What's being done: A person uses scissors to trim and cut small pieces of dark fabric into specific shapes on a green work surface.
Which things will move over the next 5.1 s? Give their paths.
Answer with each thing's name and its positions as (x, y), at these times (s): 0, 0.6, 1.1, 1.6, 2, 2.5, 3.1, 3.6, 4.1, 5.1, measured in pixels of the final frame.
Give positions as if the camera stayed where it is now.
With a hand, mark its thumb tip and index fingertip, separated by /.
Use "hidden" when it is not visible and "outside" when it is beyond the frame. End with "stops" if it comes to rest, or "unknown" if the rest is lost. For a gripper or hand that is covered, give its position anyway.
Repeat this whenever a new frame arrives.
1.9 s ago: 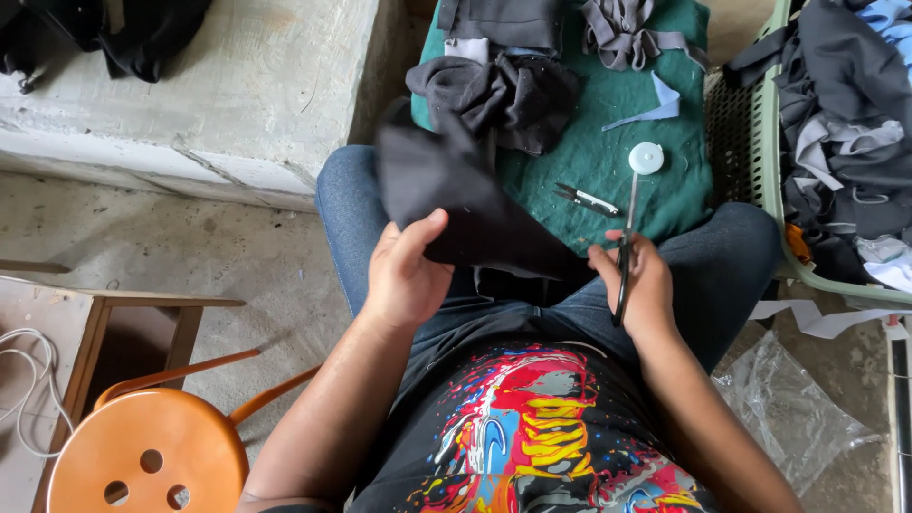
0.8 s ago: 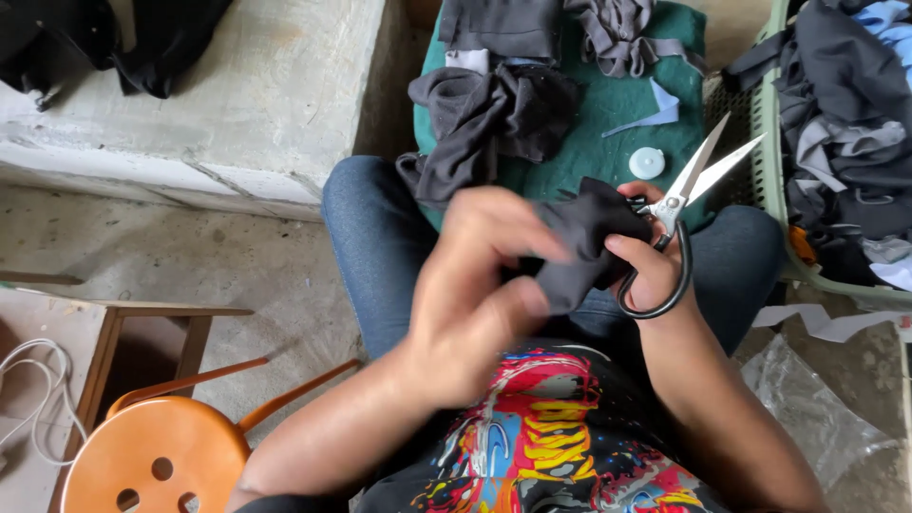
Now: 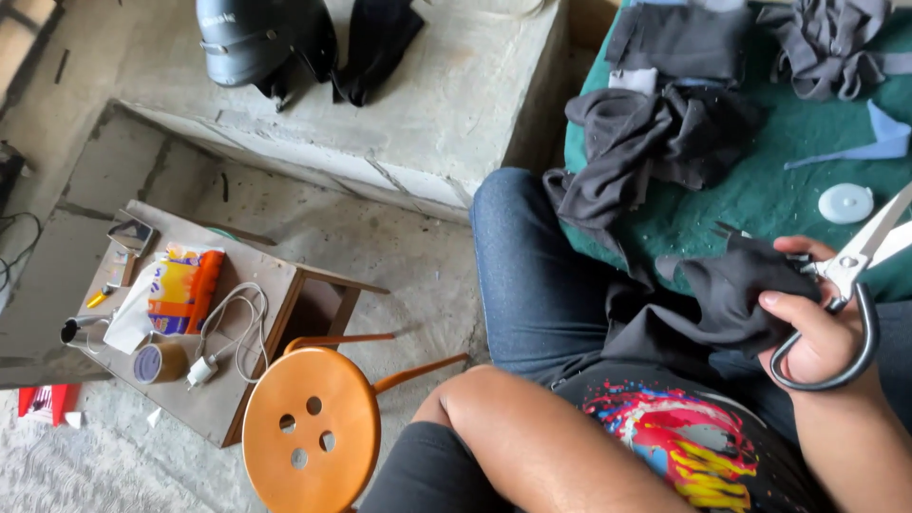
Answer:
black-handled scissors: (844, 271) (865, 278) outside outside (815, 246) (770, 240) (747, 242) (868, 206) outside (776, 270)
dark fabric piece: (720, 296) (759, 306) (723, 268) (738, 217) (665, 247) (669, 263) (671, 301) (685, 270) (686, 234) (643, 235)
left hand: (624, 258)/(659, 217) (673, 252)/(660, 184) (674, 238)/(669, 236) (652, 160)/(656, 169) (618, 214)/(608, 174) (630, 249)/(653, 207) (681, 272)/(719, 232) (619, 283)/(608, 270) (585, 196)/(576, 213) (530, 204)/(537, 196)
right hand: (770, 297)/(779, 243) (775, 295)/(802, 245) (812, 270)/(856, 228) (857, 223)/outside (748, 250)/(782, 234) (710, 255)/(749, 220) (688, 274)/(705, 213) (784, 231)/(815, 191) (835, 209)/(877, 172) (748, 292)/(791, 265)

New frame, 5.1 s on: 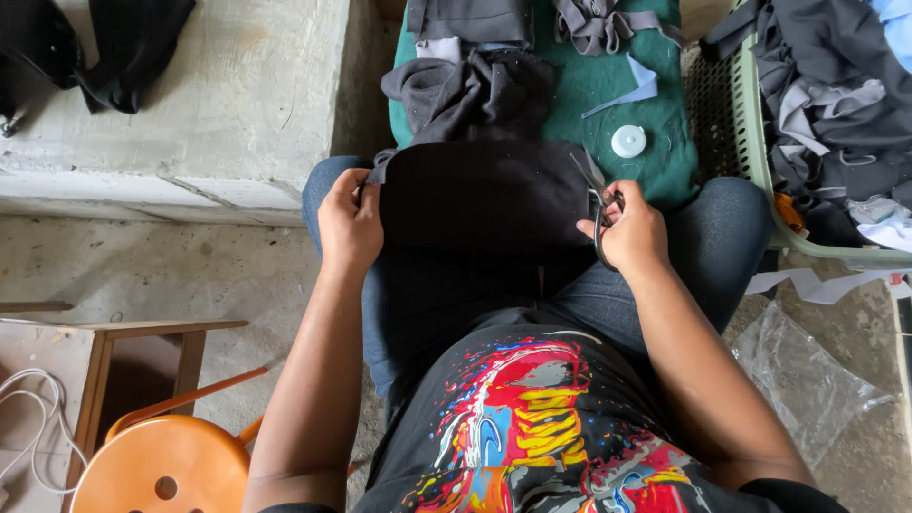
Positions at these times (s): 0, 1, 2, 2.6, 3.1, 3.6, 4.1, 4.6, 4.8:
black-handled scissors: (598, 204) (633, 193) (642, 212) (617, 221) (610, 230) (598, 241) (603, 262) (595, 208) (591, 212)
dark fabric piece: (487, 197) (508, 197) (559, 265) (541, 252) (544, 261) (546, 248) (546, 254) (538, 274) (548, 280)
left hand: (370, 188)/(376, 178) (479, 226)/(474, 196) (538, 247)/(540, 260) (561, 261)/(494, 238) (537, 249)/(525, 241) (534, 239)/(525, 238) (540, 237)/(531, 231) (537, 288)/(528, 257) (551, 295)/(539, 288)
right hand: (583, 228)/(608, 197) (606, 206)/(614, 183) (596, 248)/(602, 206) (563, 244)/(578, 198) (551, 253)/(564, 211) (560, 233)/(577, 197) (552, 238)/(575, 211) (563, 222)/(580, 191) (556, 229)/(571, 198)

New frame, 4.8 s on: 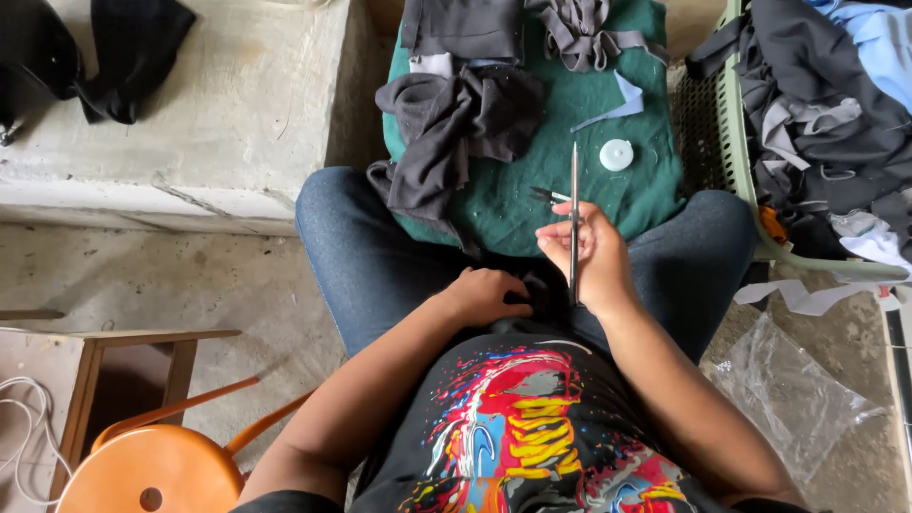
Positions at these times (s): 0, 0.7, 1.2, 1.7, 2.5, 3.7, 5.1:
black-handled scissors: (574, 225) (607, 234) (595, 233) (631, 223) (641, 198) (598, 228) (608, 236)
dark fabric piece: (534, 292) (509, 244) (526, 240) (520, 257) (520, 244) (537, 267) (536, 269)
left hand: (537, 306)/(526, 300) (476, 199)/(489, 208) (519, 235)/(505, 215) (480, 213)/(488, 230) (472, 218)/(484, 228) (522, 262)/(530, 227) (532, 292)/(550, 247)
right hand: (540, 242)/(555, 211) (532, 246)/(580, 210) (537, 242)/(567, 215) (570, 226)/(594, 197) (581, 205)/(617, 174) (539, 232)/(571, 202) (558, 237)/(578, 210)

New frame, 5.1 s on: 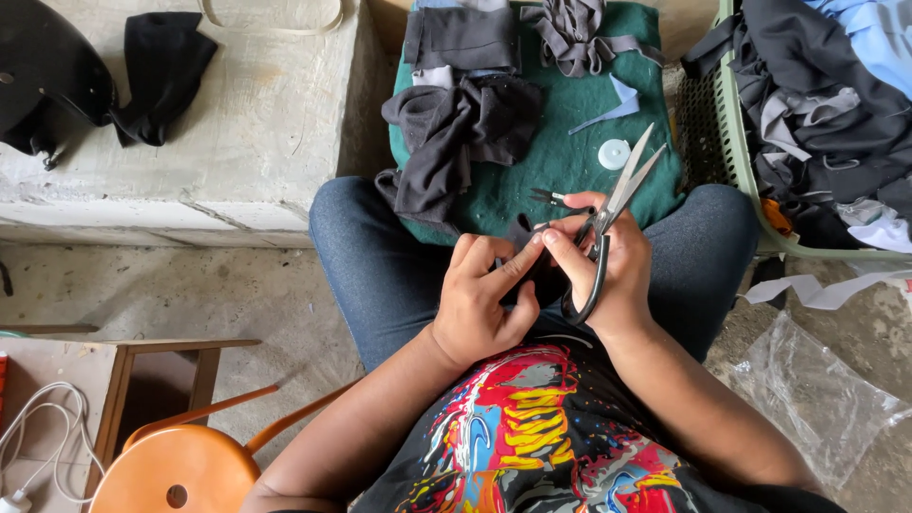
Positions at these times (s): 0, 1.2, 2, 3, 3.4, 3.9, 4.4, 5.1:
black-handled scissors: (601, 227) (604, 233) (603, 233) (598, 230) (597, 251) (628, 274) (625, 309) (610, 304)
dark fabric piece: (533, 259) (532, 277) (528, 281) (542, 286) (531, 290) (530, 300) stops
left hand: (529, 281)/(543, 237) (533, 248)/(526, 251) (524, 258)/(519, 257) (534, 285)/(537, 274) (531, 281)/(529, 270) (536, 288)/(534, 274) stops
right hand: (554, 229)/(572, 204) (535, 265)/(566, 204) (543, 254)/(561, 212) (540, 259)/(552, 213) (547, 283)/(553, 236) (594, 302)/(584, 253) (611, 355)/(588, 299) (592, 345)/(578, 295)

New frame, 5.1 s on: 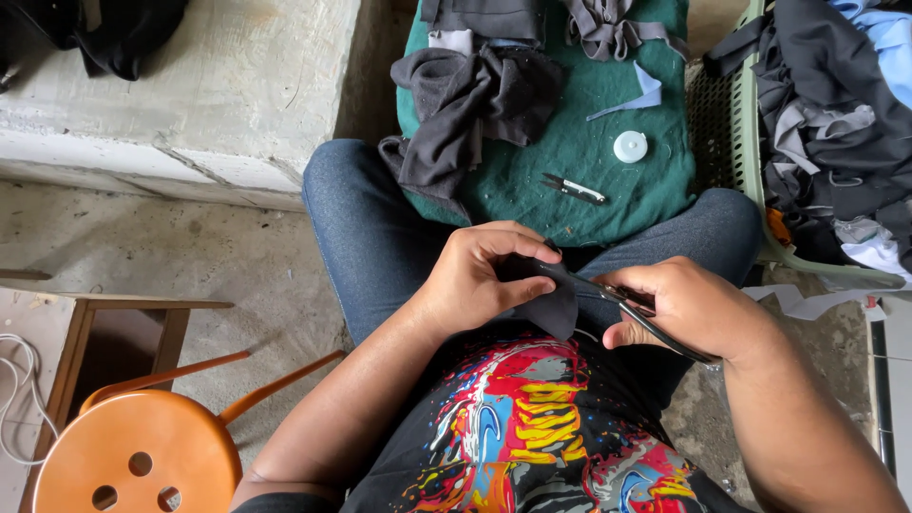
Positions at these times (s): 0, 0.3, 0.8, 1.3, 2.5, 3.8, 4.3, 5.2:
black-handled scissors: (620, 302) (613, 301) (616, 301) (614, 301) (609, 302) (606, 301) stops
right hand: (599, 342)/(586, 289) (594, 341)/(590, 295) (597, 340)/(582, 288) (597, 344)/(586, 292) (591, 334)/(593, 301) (583, 346)/(580, 289) (580, 344)/(582, 295) (579, 337)/(586, 302)

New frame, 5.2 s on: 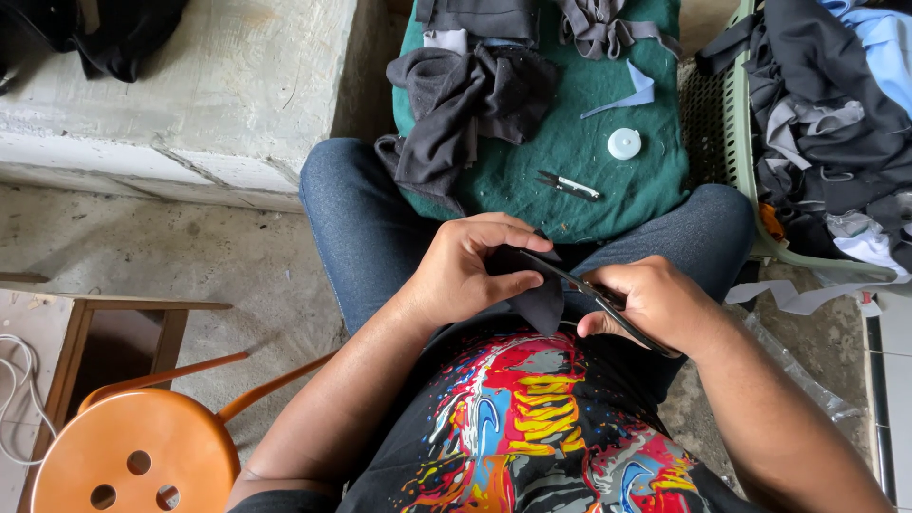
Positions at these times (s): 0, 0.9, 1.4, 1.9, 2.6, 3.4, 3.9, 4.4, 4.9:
black-handled scissors: (596, 296) (592, 294) (584, 294) (586, 297) (610, 294) (600, 260) (637, 262) (633, 224) (628, 221)
dark fabric piece: (534, 291) (534, 292) (533, 295) (533, 297) (527, 292) (533, 289) (541, 281) (546, 269) (547, 256)
left hand: (542, 279)/(545, 244) (543, 279)/(549, 234) (544, 279)/(550, 235) (544, 281)/(549, 235) (531, 276)/(533, 215) (546, 276)/(546, 212) (540, 270)/(540, 253) (526, 246)/(533, 245) (533, 239)/(533, 230)
right hand: (575, 331)/(583, 297) (583, 353)/(578, 291) (573, 351)/(577, 294) (572, 344)/(583, 298) (588, 348)/(590, 285) (549, 300)/(568, 236) (570, 279)/(594, 236) (572, 247)/(592, 207) (567, 243)/(590, 201)

